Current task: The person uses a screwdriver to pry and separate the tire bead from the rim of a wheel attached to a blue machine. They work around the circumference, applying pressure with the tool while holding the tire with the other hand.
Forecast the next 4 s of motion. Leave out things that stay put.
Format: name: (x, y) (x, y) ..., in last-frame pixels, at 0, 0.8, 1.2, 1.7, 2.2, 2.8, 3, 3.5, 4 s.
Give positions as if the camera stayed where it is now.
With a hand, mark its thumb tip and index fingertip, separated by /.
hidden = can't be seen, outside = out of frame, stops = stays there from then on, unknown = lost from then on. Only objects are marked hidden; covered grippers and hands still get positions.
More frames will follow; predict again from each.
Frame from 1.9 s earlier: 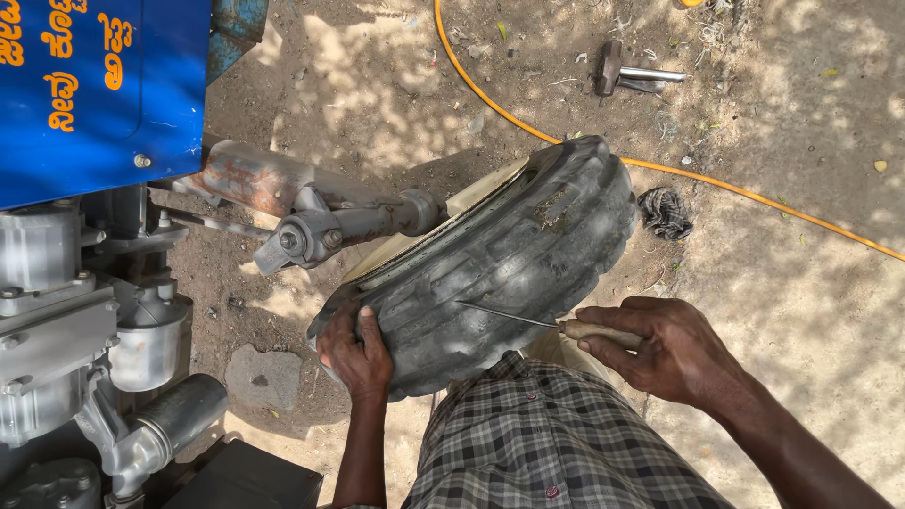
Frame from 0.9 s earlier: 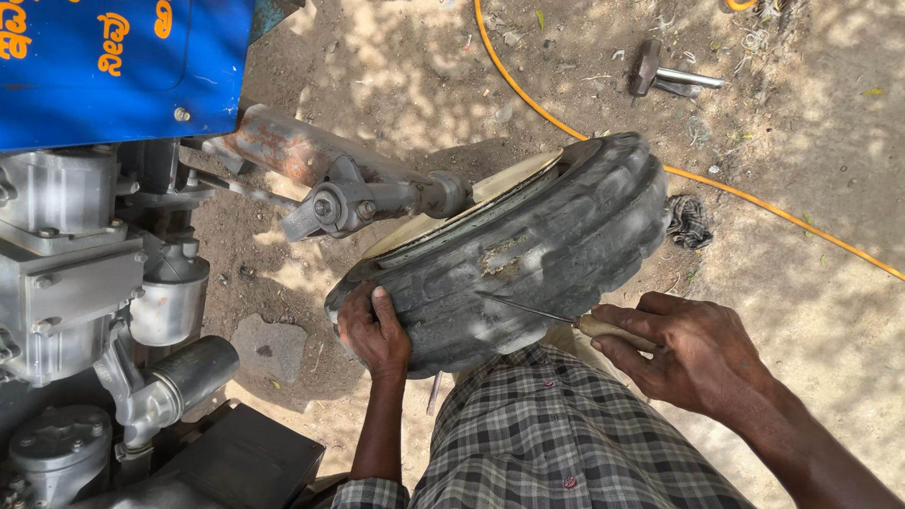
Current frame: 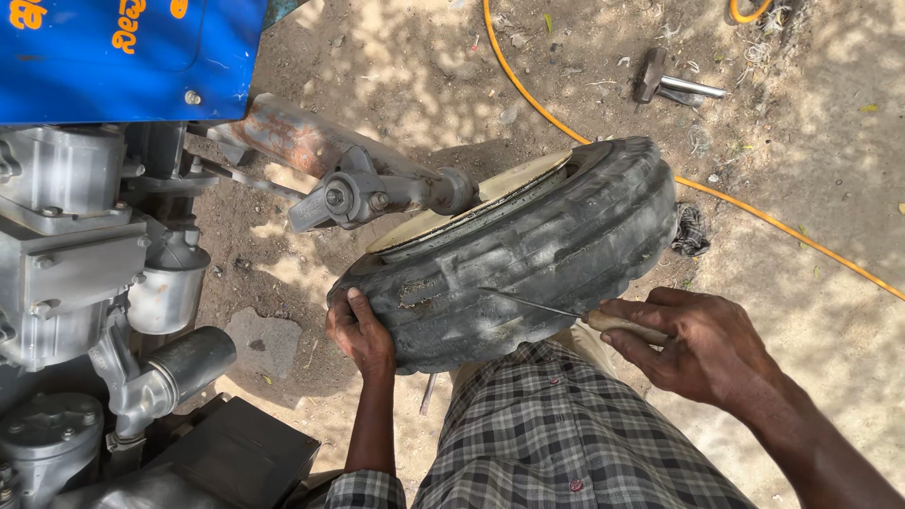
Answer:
screwdriver with pale handle: (585, 317) (683, 289) (626, 304) (683, 288) (628, 319) (619, 325) (654, 316) (629, 335) (639, 327)
left hand: (352, 290)/(352, 286) (357, 271)/(351, 260) (451, 259)/(429, 244) (383, 280)/(381, 261) (429, 274)/(411, 256) (431, 272)/(413, 258) (433, 271)/(413, 257) (422, 273)/(406, 257) (337, 291)/(334, 279)
right hand: (606, 342)/(599, 304) (711, 317)/(716, 287) (651, 332)/(648, 291) (710, 311)/(709, 285) (659, 340)/(665, 307) (655, 353)/(658, 319) (679, 343)/(695, 313) (657, 363)/(667, 332) (661, 363)/(670, 328)

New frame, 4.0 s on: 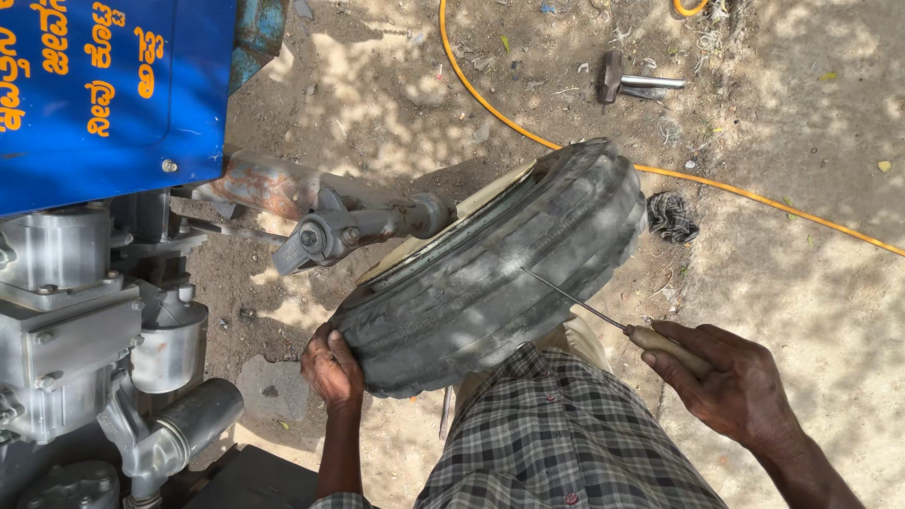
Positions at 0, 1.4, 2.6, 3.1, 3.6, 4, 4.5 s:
black tractor tire on cream rim: (488, 269) (517, 259) (477, 260) (461, 251) (442, 261) (419, 247) (452, 275)
screwdriver with pale handle: (624, 328) (685, 368) (606, 369) (605, 397) (611, 373) (604, 390) (539, 365)
left hand: (333, 332)/(329, 321) (421, 318)/(392, 285) (462, 302)/(424, 269) (463, 297)/(424, 264) (464, 300)/(429, 270) (468, 291)/(435, 266) (480, 293)/(450, 269)
right hand: (650, 361)/(654, 324) (705, 405)/(713, 379) (626, 408)/(637, 382) (610, 429)/(619, 398) (617, 402)/(624, 382) (623, 420)/(626, 404) (528, 397)/(532, 367)

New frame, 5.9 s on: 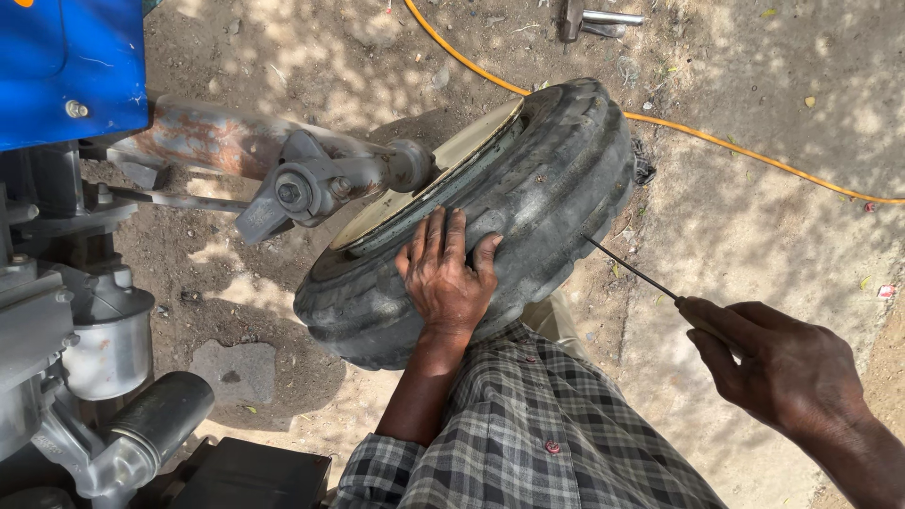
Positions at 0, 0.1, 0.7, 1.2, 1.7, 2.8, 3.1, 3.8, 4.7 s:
black tractor tire on cream rim: (474, 226) (473, 228) (464, 220) (437, 210) (476, 217) (448, 221) (466, 221) (473, 214) (485, 248)
screwdriver with pale handle: (677, 298) (678, 296) (685, 248) (682, 297) (696, 234) (708, 238) (707, 212) (665, 173) (722, 248)
left hand: (497, 236)/(457, 215) (496, 236)/(459, 216) (497, 246)/(452, 216) (492, 251)/(453, 220) (492, 252)/(449, 224) (496, 256)/(449, 228) (499, 262)/(451, 233) stops
right hand: (688, 334)/(684, 303) (691, 334)/(682, 299) (731, 284)/(713, 257) (711, 301)/(707, 304) (718, 234)/(711, 230) (748, 229)/(738, 231) (735, 203)/(728, 202) (683, 149)/(672, 145) (755, 244)/(746, 228)

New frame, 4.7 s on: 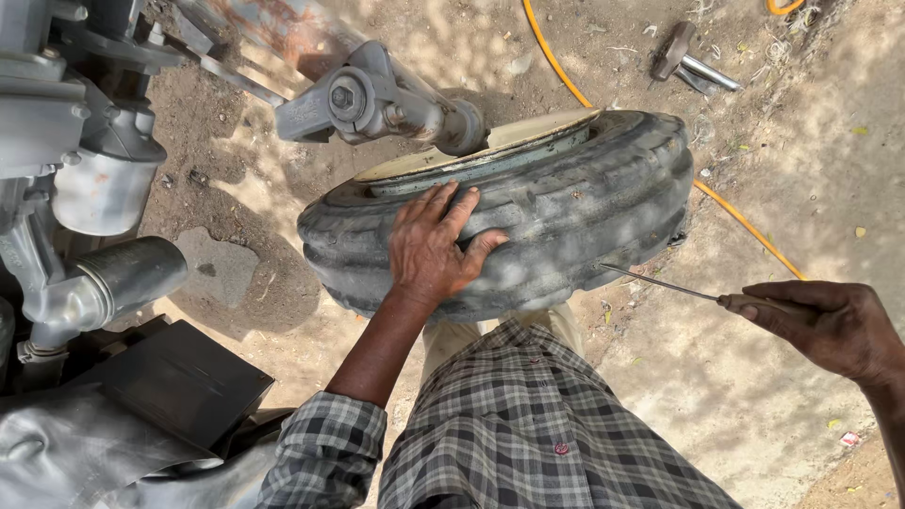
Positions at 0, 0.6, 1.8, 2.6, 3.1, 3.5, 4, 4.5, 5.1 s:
black tractor tire on cream rim: (498, 215) (485, 216) (476, 214) (493, 220) (498, 216) (492, 216) (456, 198) (481, 203) (510, 225)
screwdriver with pale handle: (718, 300) (717, 318) (566, 332) (654, 370) (702, 336) (722, 309) (725, 254) (742, 297) (724, 190)
left hand: (503, 236)/(469, 190) (507, 238)/(474, 191) (531, 225)/(495, 186) (520, 232)/(487, 188) (519, 232)/(487, 189) (520, 233)/(490, 189) (515, 236)/(483, 192) (499, 235)/(468, 194) (510, 245)/(479, 202)
right hand: (751, 306)/(748, 289) (738, 333)/(750, 312) (573, 346)/(552, 333) (681, 395)/(669, 360) (713, 384)/(708, 338) (757, 361)/(735, 316) (755, 285)/(738, 262) (756, 292)/(742, 287) (749, 189)/(737, 180)

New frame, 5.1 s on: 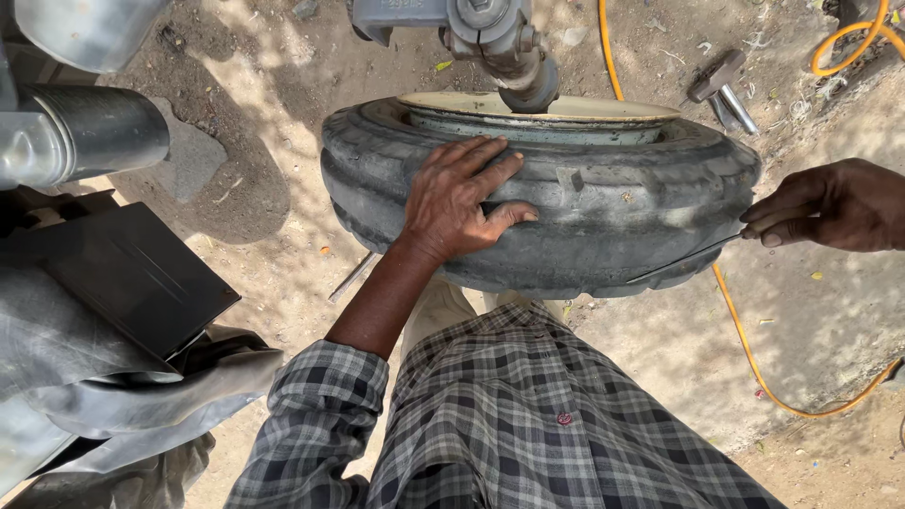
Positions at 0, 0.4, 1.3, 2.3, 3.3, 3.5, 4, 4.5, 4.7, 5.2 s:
black tractor tire on cream rim: (540, 198) (542, 199) (501, 170) (531, 203) (574, 194) (571, 196) (568, 192) (554, 186) (544, 183) (603, 196)
screwdriver with pale handle: (741, 235) (736, 312) (735, 227) (699, 343) (678, 378) (753, 380) (672, 374) (661, 367) (707, 388) (661, 363)
left hand: (534, 219)/(515, 163) (535, 219)/(514, 160) (531, 209)/(507, 152) (522, 219)/(504, 165) (474, 187)/(453, 141) (477, 187)/(456, 142) (472, 183)/(452, 139) (380, 149)/(363, 106) (344, 113)/(299, 89) (571, 198)/(560, 150)
right hand: (766, 240)/(755, 229) (750, 326)/(758, 309) (754, 242)/(758, 229) (705, 358)/(715, 350) (682, 416)/(687, 382) (740, 404)/(746, 373) (693, 416)/(701, 381) (663, 402)/(678, 371) (707, 423)/(722, 391) (664, 394)/(671, 366)

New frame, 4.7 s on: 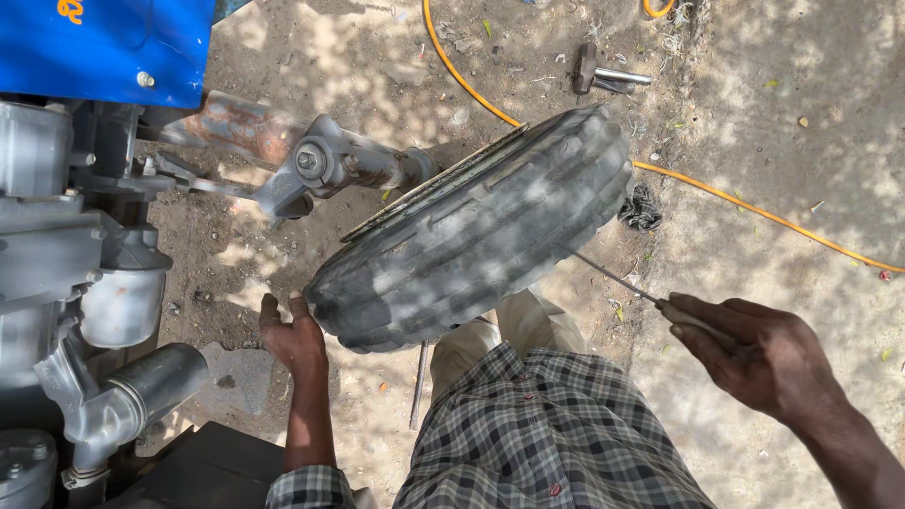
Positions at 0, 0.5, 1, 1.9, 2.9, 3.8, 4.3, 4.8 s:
screwdriver with pale handle: (658, 301) (610, 306) (589, 325) (599, 322) (606, 312) (601, 323) (590, 327) (605, 303)
left hand: (295, 285)/(264, 289) (458, 236)/(429, 212) (414, 266)/(379, 236) (423, 249)/(395, 227) (353, 287)/(337, 262) (409, 242)/(387, 230) (414, 255)/(377, 238) (349, 284)/(332, 260)
right hand: (678, 330)/(672, 296) (630, 329)/(619, 303) (609, 353)/(600, 317) (617, 350)/(614, 314) (621, 334)/(625, 303) (623, 353)/(618, 319) (610, 356)/(604, 324) (623, 327)/(624, 294)

